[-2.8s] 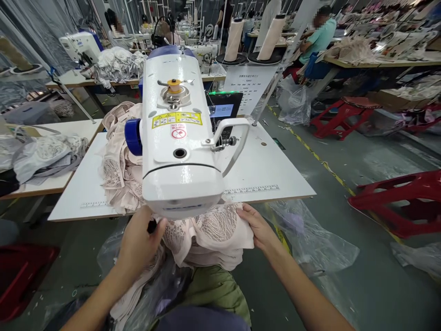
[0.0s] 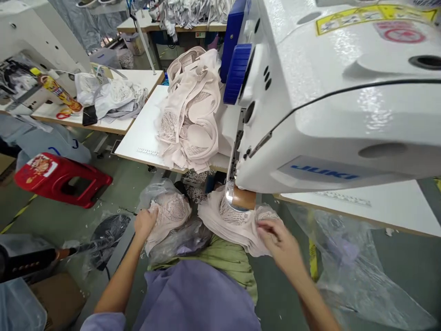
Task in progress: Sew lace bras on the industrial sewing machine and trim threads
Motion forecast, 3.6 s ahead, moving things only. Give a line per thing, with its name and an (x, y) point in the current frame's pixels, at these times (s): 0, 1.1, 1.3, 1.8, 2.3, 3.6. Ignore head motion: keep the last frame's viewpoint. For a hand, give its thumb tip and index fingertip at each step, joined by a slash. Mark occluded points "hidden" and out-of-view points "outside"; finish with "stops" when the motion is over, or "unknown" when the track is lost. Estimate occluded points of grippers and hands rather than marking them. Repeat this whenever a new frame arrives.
pale pink lace bra: (167, 214) hidden hidden hidden (332, 192) hidden
left hand: (159, 209)/(155, 213) (258, 255)/(233, 254) (252, 233)/(229, 237) (234, 184)/(231, 192) (224, 185)/(217, 194) (239, 214)/(224, 220)

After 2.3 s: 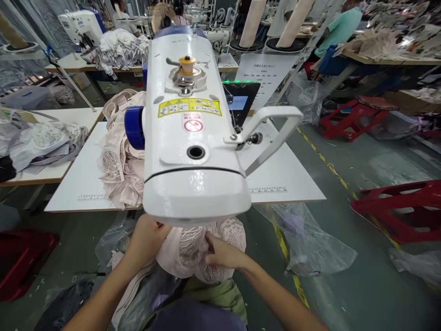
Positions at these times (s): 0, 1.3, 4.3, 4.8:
pale pink lace bra: (192, 250) (201, 270) (202, 246) (197, 244)
left hand: (173, 220)/(169, 233) (191, 248)/(179, 260) (176, 215)/(178, 213) (170, 238)/(162, 218)
right hand: (204, 260)/(192, 236) (209, 252)/(208, 251) (193, 218)/(203, 224) (207, 224)/(222, 234)

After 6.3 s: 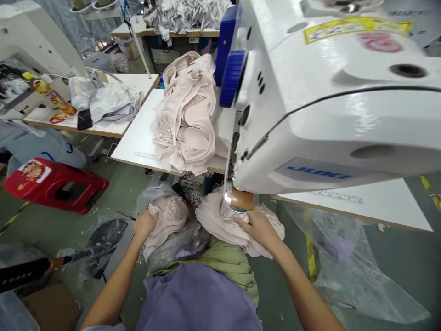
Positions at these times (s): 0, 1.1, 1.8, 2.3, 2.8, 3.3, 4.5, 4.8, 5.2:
pale pink lace bra: (167, 217) (288, 281) (326, 230) (307, 209) (277, 212) (294, 223) (305, 206) (311, 199) (294, 202)
right hand: (237, 215)/(240, 205) (271, 282)/(273, 267) (258, 201)/(256, 210) (253, 190)/(252, 195) (251, 221)/(233, 208) (272, 235)/(259, 241) (252, 195)/(254, 199) (255, 192)/(257, 194) (269, 199)/(251, 187)

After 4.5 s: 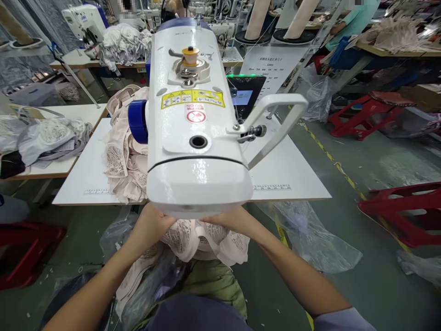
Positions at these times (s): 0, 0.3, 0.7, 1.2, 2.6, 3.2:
left hand: (183, 211)/(184, 207) (184, 207)/(181, 201) (179, 204)/(176, 198) (175, 206)/(172, 208) (176, 210)/(181, 208) (195, 267)/(175, 229)
right hand: (199, 218)/(204, 219) (199, 215)/(205, 214) (219, 214)/(208, 203) (226, 218)/(220, 214) (195, 215)/(203, 218) (211, 219)/(224, 229)

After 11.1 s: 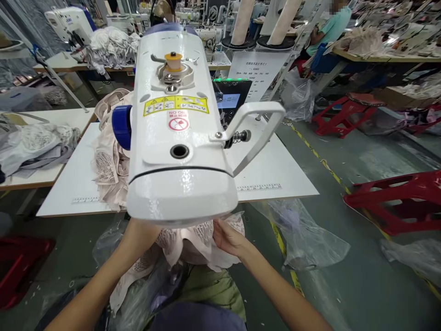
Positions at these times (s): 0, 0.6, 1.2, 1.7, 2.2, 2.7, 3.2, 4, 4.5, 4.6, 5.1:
pale pink lace bra: (198, 242) (206, 241) (191, 264) (189, 250) (188, 248) (193, 247) (205, 241) stops
pale pink lace bra: hidden hidden (120, 270) (120, 270) (120, 270) (120, 270) (120, 270) (120, 275) outside outside outside
left hand: (170, 209)/(166, 214) (162, 225)/(163, 220) (179, 230)/(175, 239) (169, 217)/(172, 219) (170, 259)/(157, 230) (155, 271)/(159, 260) (175, 250)/(186, 236) (117, 293)/(114, 309) (169, 281)/(166, 292) (177, 278)/(173, 290) (207, 271)/(193, 291)
right hand: (216, 220)/(203, 216) (235, 219)/(228, 217) (192, 230)/(213, 242) (188, 219)/(198, 224) (206, 224)/(219, 234) (219, 229)/(223, 239) (269, 236)/(279, 246) (180, 280)/(177, 258) outside outside (205, 276)/(207, 274)

